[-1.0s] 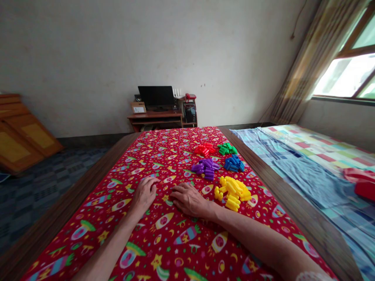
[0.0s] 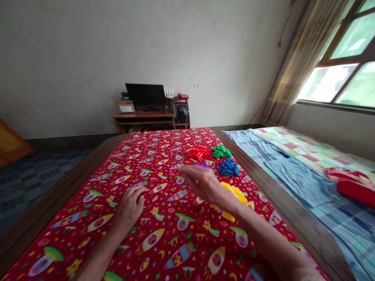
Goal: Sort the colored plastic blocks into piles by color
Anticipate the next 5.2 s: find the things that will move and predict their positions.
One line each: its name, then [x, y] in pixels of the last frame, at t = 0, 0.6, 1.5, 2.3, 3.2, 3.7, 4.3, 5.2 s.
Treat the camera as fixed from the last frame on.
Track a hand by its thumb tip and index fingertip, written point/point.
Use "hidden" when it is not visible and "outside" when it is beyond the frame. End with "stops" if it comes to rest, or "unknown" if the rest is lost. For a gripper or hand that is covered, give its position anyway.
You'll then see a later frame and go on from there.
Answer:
bunch of blue blocks: [229, 168] [226, 167] [204, 186] [204, 186] [204, 186] [201, 194] hidden hidden
bunch of purple blocks: [200, 174] [200, 174] [200, 174] [200, 174] [200, 174] [200, 174] [154, 211] hidden
bunch of green blocks: [221, 152] [221, 152] [218, 152] [198, 163] [186, 184] [186, 184] [168, 179] hidden
bunch of red blocks: [199, 153] [199, 153] [199, 153] [182, 155] [169, 167] [169, 167] [169, 167] hidden
bunch of yellow blocks: [234, 198] [234, 198] [234, 198] [234, 198] [234, 198] [214, 204] [192, 216] hidden
left hand: [142, 195]/[148, 192] [142, 195]/[147, 191] [140, 195]/[146, 192] [141, 195]/[146, 192] [142, 196]/[149, 192] [143, 196]/[150, 191] [196, 225]/[201, 205] [170, 188]/[171, 179]
right hand: [187, 179]/[181, 176] [231, 154]/[223, 159] [218, 138]/[215, 145] [188, 147]/[186, 153] [199, 162]/[189, 164] [217, 193]/[213, 182] [201, 169]/[197, 169] [212, 170]/[210, 165]

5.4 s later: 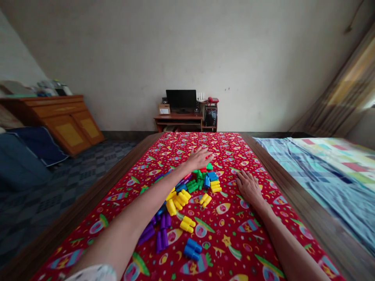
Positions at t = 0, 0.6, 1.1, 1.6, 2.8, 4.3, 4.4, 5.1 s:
pile of mixed colored blocks: [182, 194] [175, 197] [165, 204] [161, 200] [147, 203] [151, 193] [152, 194] [156, 198]
left hand: [212, 160]/[213, 159] [226, 206]/[226, 192] [174, 190]/[174, 185] [210, 174]/[210, 168] [167, 180]/[170, 169] [186, 175]/[187, 169] [187, 183]/[188, 177] [151, 198]/[150, 181]

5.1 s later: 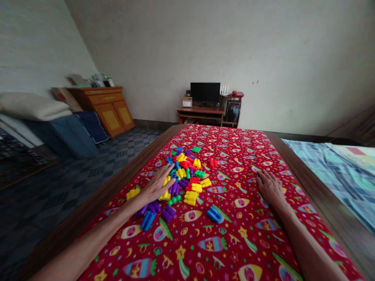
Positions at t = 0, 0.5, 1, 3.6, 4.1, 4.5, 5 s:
pile of mixed colored blocks: [178, 180] [181, 178] [181, 176] [184, 173] [206, 185] [213, 190] [210, 192]
left hand: [174, 179]/[174, 165] [170, 209]/[176, 191] [142, 184]/[143, 174] [189, 146]/[192, 147] [224, 163]/[227, 159] [227, 149]/[230, 151] [219, 162]/[223, 160]

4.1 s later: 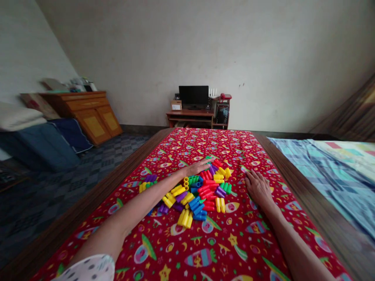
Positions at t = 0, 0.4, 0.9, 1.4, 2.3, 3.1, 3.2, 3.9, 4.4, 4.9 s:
pile of mixed colored blocks: [195, 192] [204, 195] [199, 199] [201, 199] [194, 200] [205, 206] [206, 206] [207, 204] [207, 200] [202, 189]
left hand: [212, 167]/[216, 162] [216, 153]/[219, 154] [207, 167]/[211, 164] [222, 171]/[219, 170] [156, 181]/[162, 176] [222, 179]/[222, 176] [221, 178]/[221, 177] [199, 262]/[214, 239] [220, 244]/[225, 225] [225, 224]/[228, 212]
right hand: [246, 179]/[246, 173] [246, 178]/[245, 173] [247, 178]/[245, 173] [242, 171]/[239, 166] [230, 176]/[225, 172] [238, 172]/[232, 171] [237, 173]/[232, 172] [235, 171]/[226, 169] [244, 170]/[228, 166] unknown

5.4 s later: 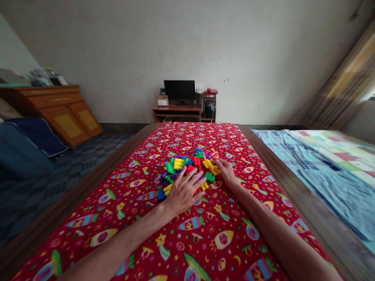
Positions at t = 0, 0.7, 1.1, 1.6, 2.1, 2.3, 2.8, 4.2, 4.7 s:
yellow plastic block: [216, 170] [224, 160] [245, 147] [243, 146] stops
yellow plastic block: [207, 164] [207, 164] [207, 164] [207, 164] [210, 159] [226, 147] [246, 149] [242, 148] [242, 148]
yellow plastic block: hidden [212, 166] [212, 166] [212, 166] [212, 166] [212, 166] [212, 166] [243, 151] [240, 151]
left hand: [203, 190]/[205, 179] [162, 162]/[165, 161] [164, 163]/[166, 165] [164, 165]/[167, 166] stops
right hand: [215, 159]/[210, 160] [225, 165]/[226, 165] [244, 150]/[247, 152] [217, 154]/[220, 160] [211, 163]/[211, 162] [225, 154]/[228, 156] [246, 153]/[252, 154] [248, 154]/[246, 150] [215, 159]/[210, 156]

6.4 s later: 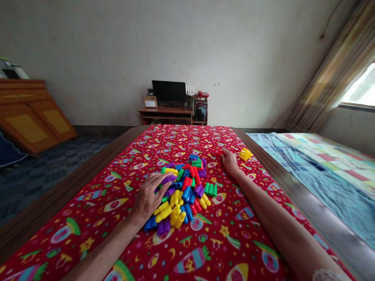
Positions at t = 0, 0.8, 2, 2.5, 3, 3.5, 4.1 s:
red plastic block: [187, 168] hidden [229, 153] [227, 154] stops
red plastic block: hidden hidden [195, 175] [195, 175] [197, 171] [196, 161] [189, 173]
left hand: [170, 183]/[173, 176] [172, 185]/[171, 182] [166, 181]/[169, 172] [166, 182]/[169, 173] [166, 182]/[170, 173] [170, 187]/[174, 176] [175, 186]/[176, 184]

